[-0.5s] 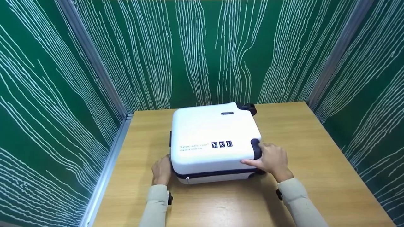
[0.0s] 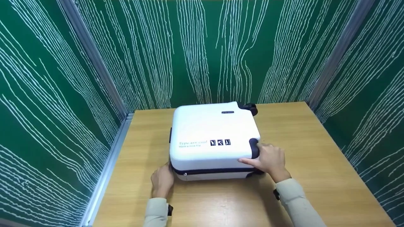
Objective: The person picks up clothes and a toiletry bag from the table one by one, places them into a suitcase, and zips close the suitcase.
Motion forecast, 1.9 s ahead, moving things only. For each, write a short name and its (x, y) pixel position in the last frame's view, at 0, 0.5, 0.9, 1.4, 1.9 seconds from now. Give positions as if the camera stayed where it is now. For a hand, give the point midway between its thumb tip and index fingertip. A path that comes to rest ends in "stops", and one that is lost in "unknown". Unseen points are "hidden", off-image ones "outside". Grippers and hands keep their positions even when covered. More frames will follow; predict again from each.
left hand: (179, 167) (181, 171) (187, 175) (195, 177) (195, 177)

